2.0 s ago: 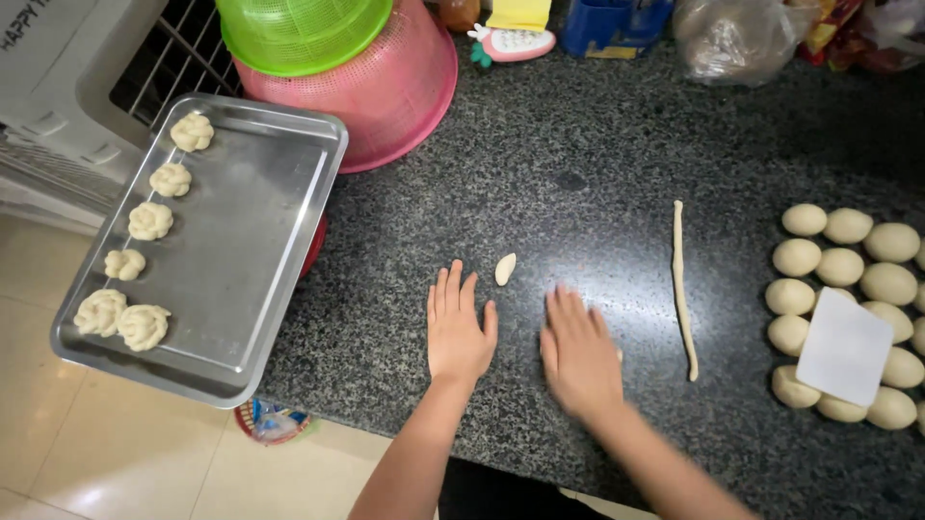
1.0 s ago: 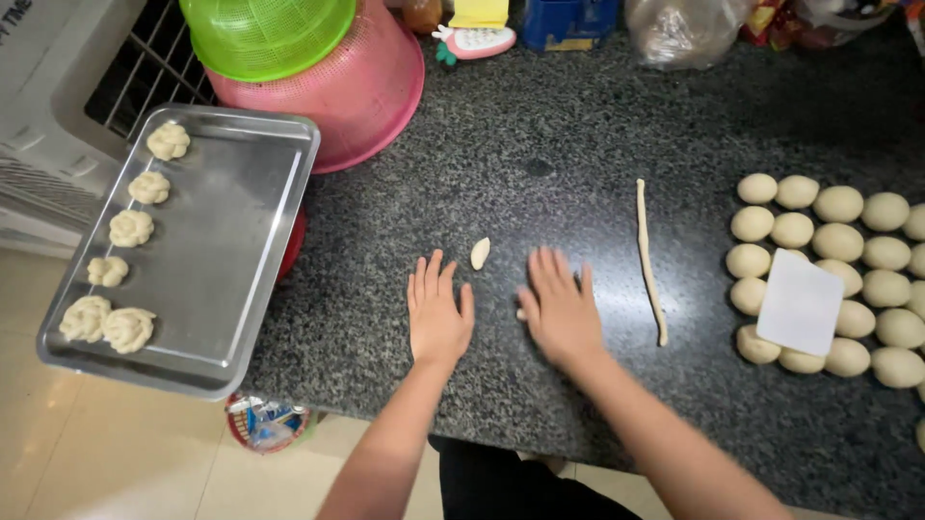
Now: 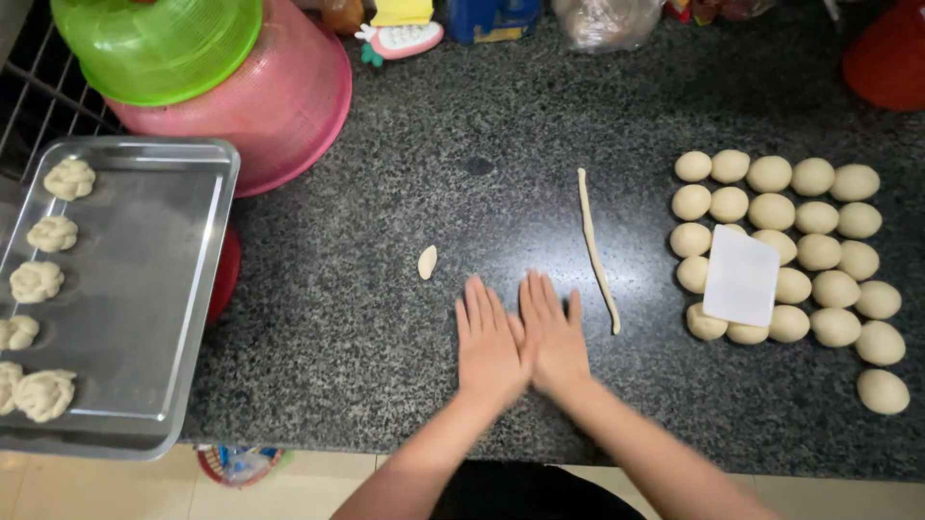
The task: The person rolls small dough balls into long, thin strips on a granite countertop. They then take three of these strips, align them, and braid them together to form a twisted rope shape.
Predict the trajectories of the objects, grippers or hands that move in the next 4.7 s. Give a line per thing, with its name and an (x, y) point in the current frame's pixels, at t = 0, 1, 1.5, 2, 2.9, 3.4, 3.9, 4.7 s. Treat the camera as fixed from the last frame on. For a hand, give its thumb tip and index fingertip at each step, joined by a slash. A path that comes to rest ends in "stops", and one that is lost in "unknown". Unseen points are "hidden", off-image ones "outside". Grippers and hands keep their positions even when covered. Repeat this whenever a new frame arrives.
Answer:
pale dough piece: hidden (518, 311) (510, 357) (517, 378) (513, 388) (493, 358) (489, 360) hidden
left hand: (534, 332)/(491, 289) (526, 291)/(477, 242) (528, 356)/(492, 310) (506, 408)/(504, 358) (467, 411)/(463, 384) (436, 371)/(435, 364) (489, 308)/(480, 280) (499, 346)/(493, 301)
right hand: (510, 321)/(524, 281) (520, 272)/(532, 229) (513, 342)/(519, 302) (542, 408)/(529, 366) (561, 415)/(570, 371) (546, 368)/(546, 355) (488, 309)/(484, 281) (499, 349)/(493, 310)

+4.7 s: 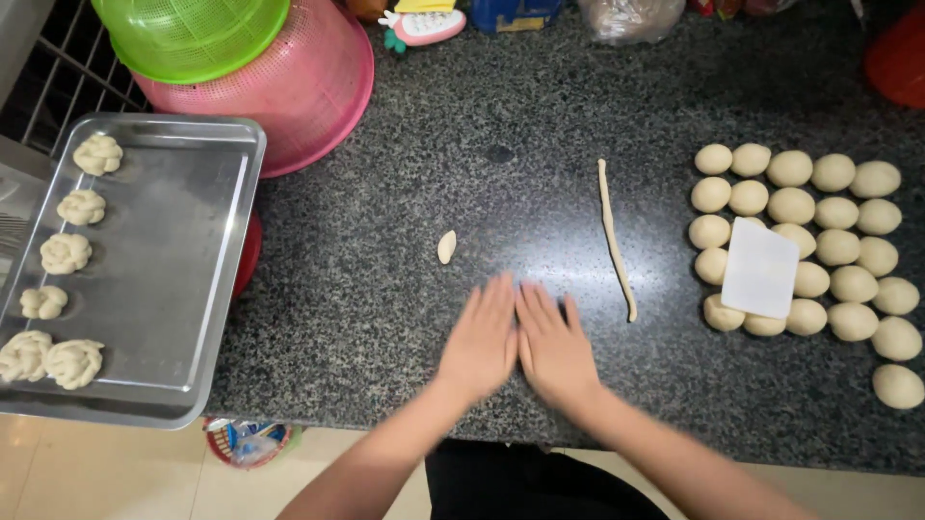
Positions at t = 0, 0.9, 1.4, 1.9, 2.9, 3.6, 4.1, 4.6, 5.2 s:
pale dough piece: hidden (520, 340) (514, 363) (512, 350) (519, 355) (517, 337) (517, 343) (531, 391) (487, 329)
left hand: (519, 331)/(514, 287) (510, 317)/(496, 261) (497, 371)/(496, 319) (470, 347)/(459, 296) (511, 314)/(499, 272) (476, 293)/(455, 248) (459, 301)/(429, 258) (458, 395)/(454, 385) (408, 332)/(407, 326)
right hand: (518, 335)/(513, 296) (541, 323)/(537, 284) (553, 377)/(537, 338) (559, 358)/(554, 315) (502, 317)/(497, 276) (549, 290)/(563, 249) (566, 299)/(584, 253) (614, 406)/(612, 385) (568, 338)/(567, 334)

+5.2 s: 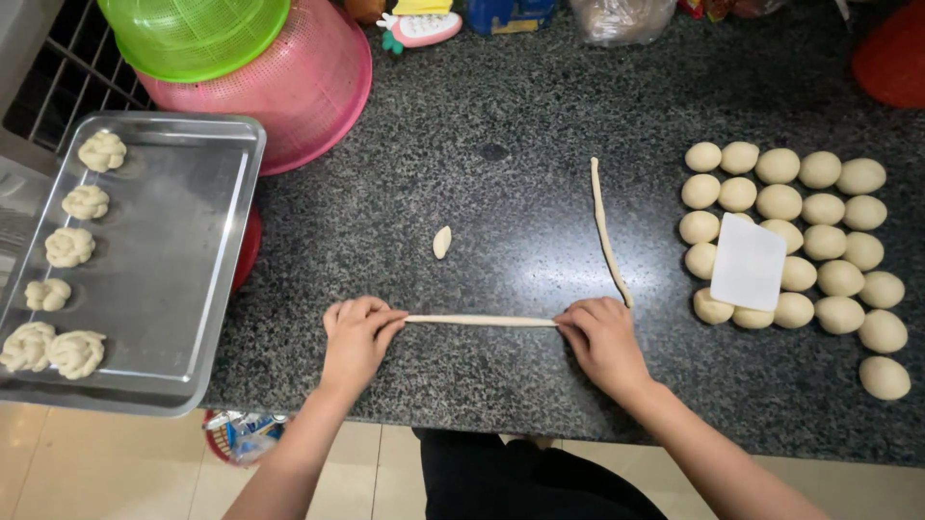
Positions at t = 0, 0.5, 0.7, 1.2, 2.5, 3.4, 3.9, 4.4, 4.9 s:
pale dough piece: (481, 321) (476, 315) (484, 339) (489, 311) (497, 339) (579, 232) stops
pale dough piece: (442, 241) (442, 241) (442, 241) (442, 241) (442, 241) (442, 241) (442, 241) (442, 241) (459, 287)
left hand: (403, 324)/(402, 318) (454, 258)/(443, 219) (475, 321)/(471, 283) (454, 283)/(419, 242) (405, 307)/(406, 302) (561, 154)/(565, 153) (564, 155)/(566, 151) (487, 169)/(485, 166) (463, 298)/(468, 269)
right hand: (560, 329)/(559, 325) (481, 263)/(482, 236) (481, 328)/(477, 292) (522, 285)/(533, 245) (590, 373)/(594, 370) (599, 312)/(607, 312) (601, 311)/(608, 302) (597, 316)/(605, 305) (595, 325)/(608, 315)

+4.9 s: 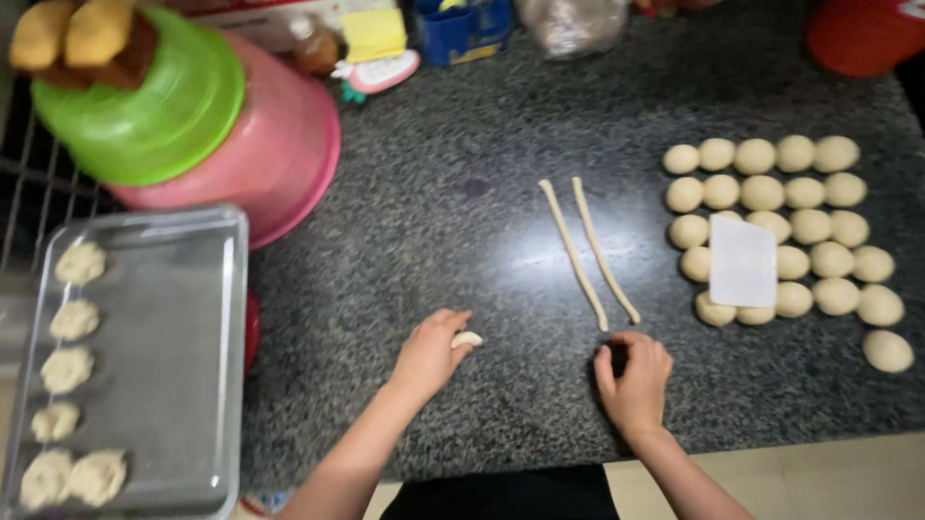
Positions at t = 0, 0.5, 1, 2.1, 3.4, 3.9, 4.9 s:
pale dough piece: (465, 339) (448, 318) (429, 296) (461, 361) hidden hidden hidden
left hand: (471, 346)/(471, 315) (388, 303)/(370, 282) (388, 303)/(372, 280) (381, 304)/(372, 282) (503, 355)/(469, 313) (496, 339)/(480, 291) (475, 306)/(459, 265)
right hand: (603, 352)/(614, 341) (428, 340)/(436, 302) (404, 243)/(415, 204) (455, 375)/(447, 340) (487, 356)/(489, 311) (483, 327)/(479, 293) (476, 302)/(486, 266)

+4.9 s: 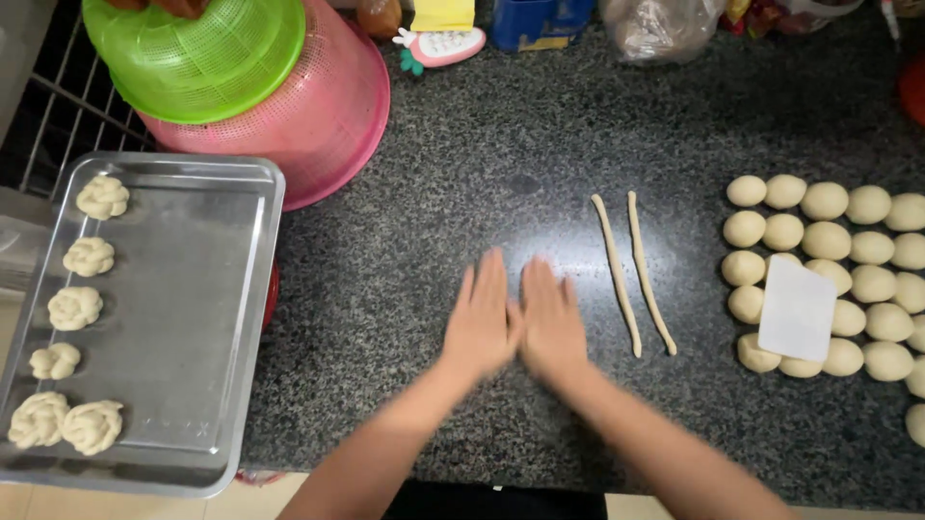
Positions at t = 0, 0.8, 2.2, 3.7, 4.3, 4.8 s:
pale dough piece: hidden (511, 308) (519, 328) (503, 375) (502, 352) (499, 364)
left hand: (513, 307)/(503, 262) (520, 283)/(506, 233) (493, 311)/(476, 266) (495, 362)/(490, 317) (478, 324)/(447, 273) (457, 349)/(428, 299)
right hand: (511, 303)/(526, 266) (512, 273)/(525, 230) (550, 317)/(548, 278) (502, 361)/(500, 321) (528, 327)/(532, 283) (546, 355)/(551, 309)

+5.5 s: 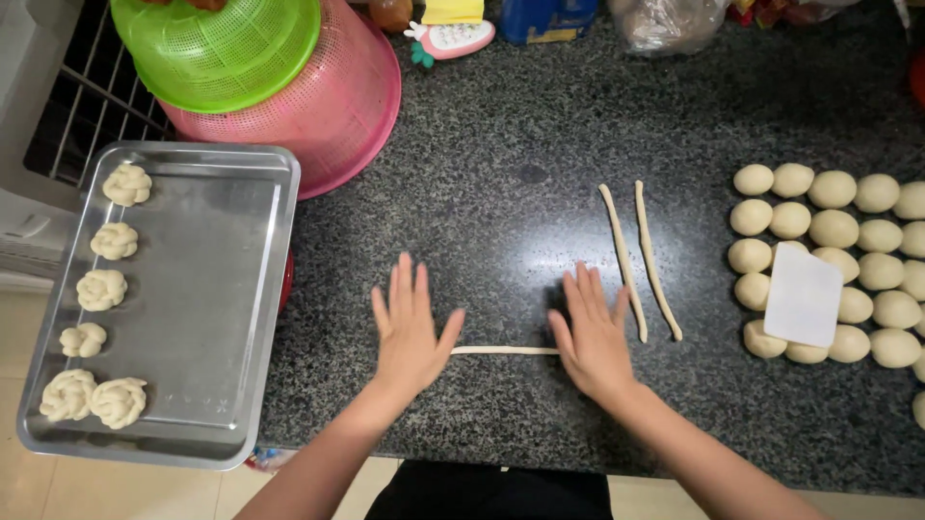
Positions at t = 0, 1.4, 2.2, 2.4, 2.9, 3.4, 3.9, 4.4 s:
pale dough piece: (504, 350) (510, 329) (511, 357) (516, 334) (504, 331) (549, 282) (598, 265) (544, 247)
left hand: (463, 316)/(423, 266) (476, 291)/(473, 248) (466, 352)/(450, 301) (459, 311)/(430, 264) (431, 342)/(430, 324) (501, 204)/(512, 197) (586, 186)/(587, 185) (557, 161)/(561, 164)
right hand: (550, 317)/(563, 275) (541, 306)/(543, 262) (571, 354)/(567, 312) (583, 310)/(590, 269) (580, 342)/(581, 319) (596, 372)/(603, 372) (604, 350)/(608, 343) (525, 341)/(524, 332)

